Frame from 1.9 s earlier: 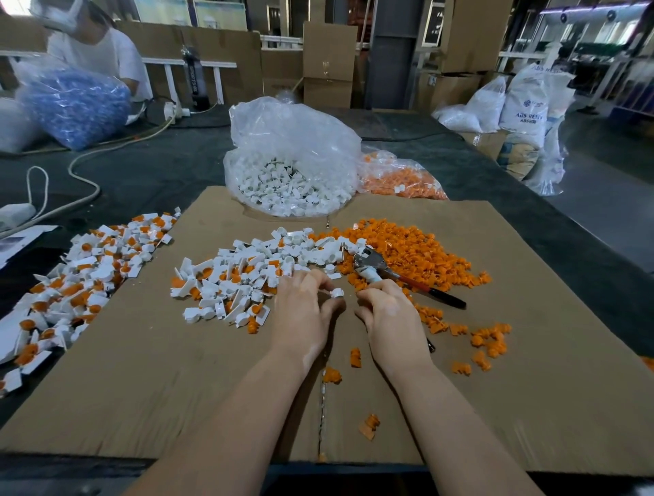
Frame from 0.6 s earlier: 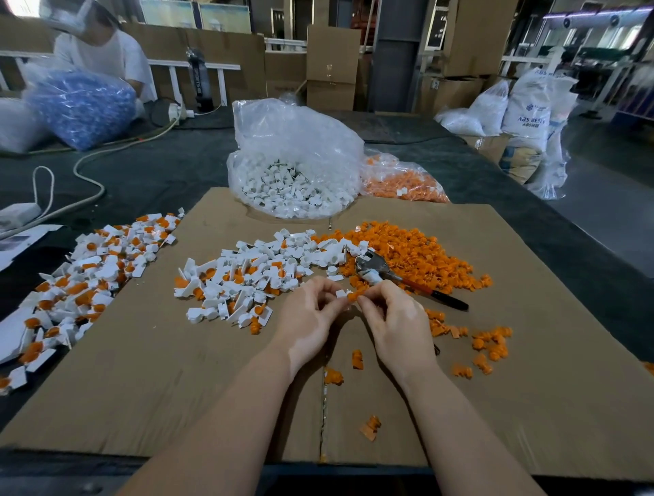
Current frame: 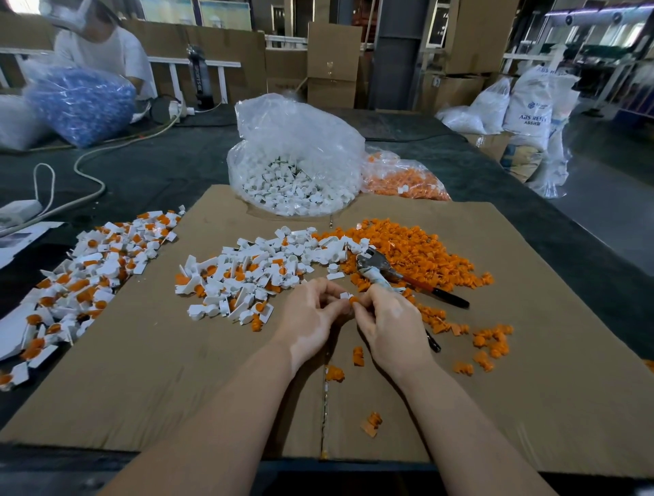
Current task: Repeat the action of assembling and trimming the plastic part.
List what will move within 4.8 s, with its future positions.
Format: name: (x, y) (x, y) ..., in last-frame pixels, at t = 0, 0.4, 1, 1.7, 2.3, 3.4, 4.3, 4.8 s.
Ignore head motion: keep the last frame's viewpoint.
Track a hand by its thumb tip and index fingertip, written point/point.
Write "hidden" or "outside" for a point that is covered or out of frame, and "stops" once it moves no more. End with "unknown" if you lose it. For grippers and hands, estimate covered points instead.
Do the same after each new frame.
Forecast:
small white plastic clip: (345, 297) (342, 290) (342, 291) (342, 291) (342, 291) (341, 291) (339, 288) (331, 278)
small orange plastic insert: (353, 300) (350, 295) (352, 297) (352, 296) (353, 295) hidden (348, 293) (341, 280)
left hand: (349, 296)/(349, 295) (342, 288)/(345, 287) (350, 291)/(348, 288) (347, 290)/(346, 287) (350, 290)/(347, 288) (348, 292)/(348, 288) (343, 287)/(342, 285) (339, 280)/(337, 278)
right hand: (354, 303)/(362, 309) (350, 302)/(353, 285) (353, 301)/(349, 286) (356, 302)/(348, 282) (355, 300)/(354, 284) (356, 300)/(344, 283) (383, 290)/(415, 273) (377, 278)/(392, 282)

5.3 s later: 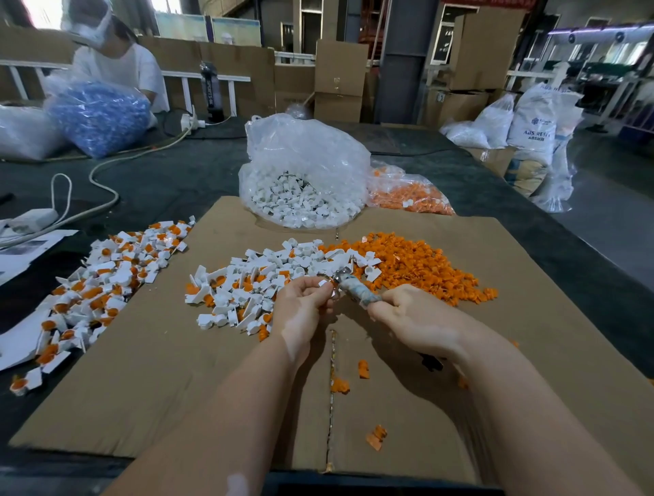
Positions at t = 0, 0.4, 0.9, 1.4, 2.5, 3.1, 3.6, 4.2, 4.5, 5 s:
red-and-black cutting pliers: (370, 301) (366, 304) (365, 307) (391, 296) (409, 299) stops
small white plastic clip: (324, 283) (321, 283) (319, 285) (326, 287) (340, 299) stops
small orange plastic insert: (333, 289) (330, 291) (329, 293) (334, 291) (345, 304) (341, 306) (342, 306) (339, 306) stops
left hand: (332, 284)/(332, 284) (327, 284)/(329, 286) (326, 286)/(326, 286) (331, 287)/(331, 289) (337, 296)/(345, 281) (344, 312)/(355, 290) (348, 308)/(344, 286) (348, 313)/(341, 293) stops
right hand: (368, 302)/(382, 324) (360, 306)/(372, 330) (346, 311)/(356, 311) (368, 302)/(400, 292) (350, 307)/(344, 290) (343, 308)/(343, 308) (347, 307)/(348, 304) (361, 302)/(351, 292) (362, 307)/(352, 297) (360, 306)/(351, 299)

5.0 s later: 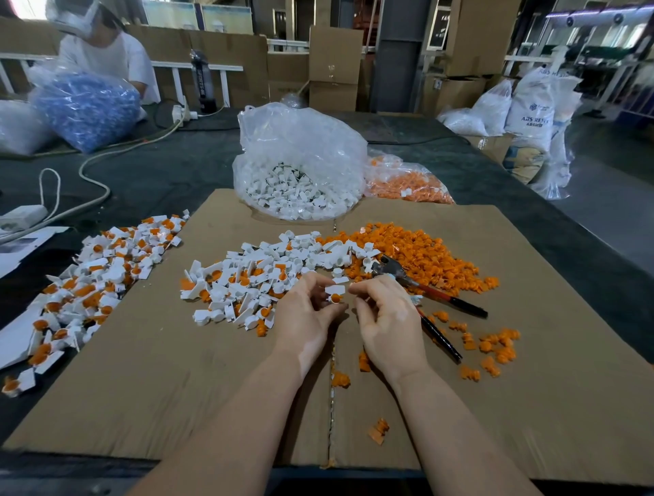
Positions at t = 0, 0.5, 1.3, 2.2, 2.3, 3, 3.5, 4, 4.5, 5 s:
left hand: (346, 301)/(338, 284) (351, 311)/(348, 298) (301, 304)/(287, 258) (340, 291)/(350, 266) (343, 290)/(350, 272) (336, 290)/(341, 275) (341, 292)/(345, 290) (337, 292)/(345, 291) (331, 288)/(345, 288) (337, 296)/(340, 287)
right hand: (360, 298)/(350, 291) (349, 303)/(341, 304) (391, 313)/(377, 302) (379, 309)/(371, 300) (378, 306)/(368, 300) (362, 294)/(357, 286) (354, 294)/(356, 297) (347, 300)/(351, 304) (343, 304)/(340, 286) (344, 304)/(341, 282)

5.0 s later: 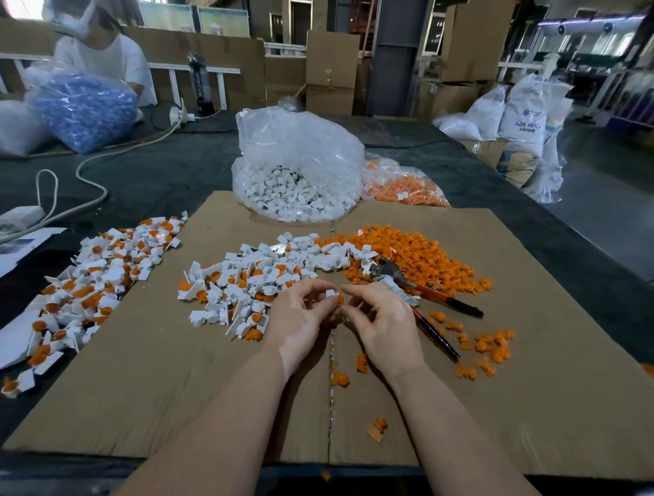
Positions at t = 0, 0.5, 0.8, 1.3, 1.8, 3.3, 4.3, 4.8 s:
red-and-black cutting pliers: (406, 292) (406, 292) (406, 292) (402, 291) (369, 295) (360, 301) stops
small white plastic clip: (331, 294) (332, 295) (331, 294) (331, 288) (322, 279) (314, 278) stops
small orange plastic insert: (340, 299) (341, 300) (340, 300) (340, 294) (331, 282) hidden hidden hidden
left hand: (336, 296)/(339, 288) (338, 297)/(340, 289) (336, 295)/(338, 287) (337, 290)/(337, 286) (329, 282)/(328, 277) (321, 280)/(319, 280) stops
right hand: (343, 304)/(340, 283) (344, 303)/(338, 287) (375, 293)/(375, 271) (397, 298)/(426, 287) (361, 298)/(371, 312) (349, 313)/(354, 318) (346, 314)/(347, 308) (333, 309)/(356, 311)

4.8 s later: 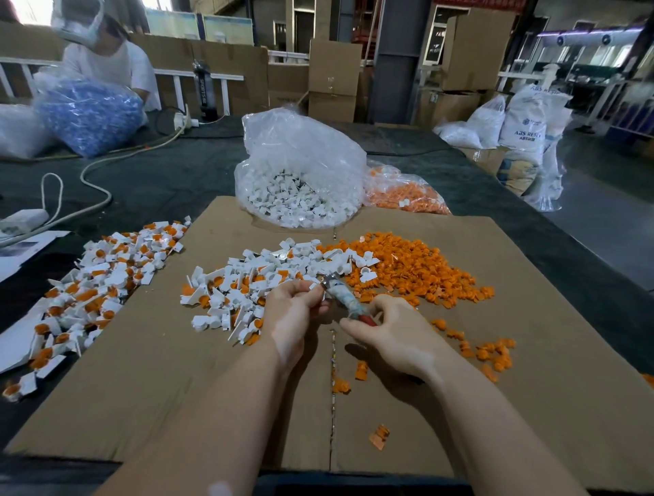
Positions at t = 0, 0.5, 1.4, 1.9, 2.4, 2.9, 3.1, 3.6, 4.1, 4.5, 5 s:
red-and-black cutting pliers: (361, 312) (383, 299) (402, 291) stops
small white plastic clip: (315, 287) (320, 287) (336, 301) (334, 312) (334, 303) hidden hidden hidden hidden hidden hidden
small orange plastic insert: hidden (326, 290) (340, 308) (338, 309) (336, 310) hidden hidden hidden hidden hidden hidden
bunch of white plastic clips: hidden hidden hidden hidden hidden hidden hidden (331, 264) (331, 264) (338, 260) (346, 262)
left hand: (320, 287)/(322, 288) (319, 287)/(322, 282) (339, 314)/(343, 283) (352, 321)/(351, 305) (346, 315)/(340, 293) (310, 301)/(310, 277) (306, 304)/(293, 270) (315, 298)/(304, 257) (338, 285)/(317, 248) (341, 274)/(321, 239) (345, 271)/(343, 258)
right hand: (335, 315)/(358, 317) (362, 307)/(389, 298) (347, 302)/(343, 301) (345, 312)/(339, 313) (372, 301)/(359, 292) (374, 307)/(364, 289) (372, 304)/(364, 275) (371, 307)/(369, 272) (366, 304)/(365, 268) stops

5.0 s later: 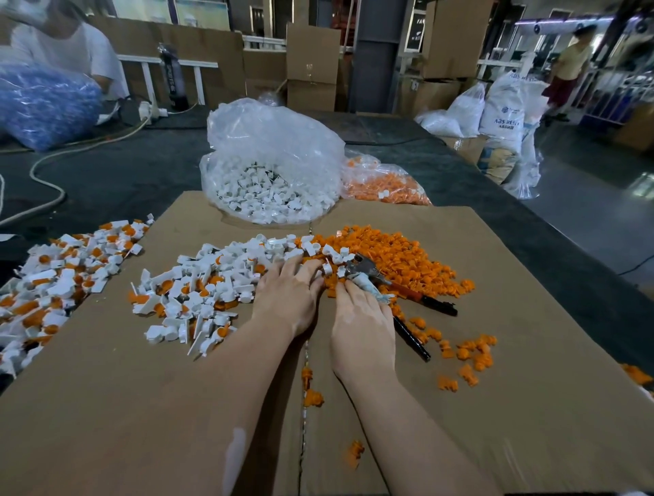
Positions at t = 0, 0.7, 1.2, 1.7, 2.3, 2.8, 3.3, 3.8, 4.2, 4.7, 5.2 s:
bunch of white plastic clips: (319, 261) (322, 302) (313, 303) stops
left hand: (319, 270)/(318, 255) (310, 291)/(320, 261) (303, 306)/(302, 291) (305, 303)/(304, 288) (314, 301)/(307, 297) (311, 297)/(315, 288) (305, 294)/(308, 291) (313, 307)/(313, 301) stops
right hand: (341, 306)/(341, 267) (351, 307)/(343, 276) (363, 324)/(355, 307) (353, 312)/(353, 299) (321, 312)/(324, 308) (334, 306)/(328, 287) (326, 307)/(329, 310) (324, 320)/(333, 323) (325, 310)/(329, 315) (326, 313)/(331, 319) (323, 308)/(331, 315)

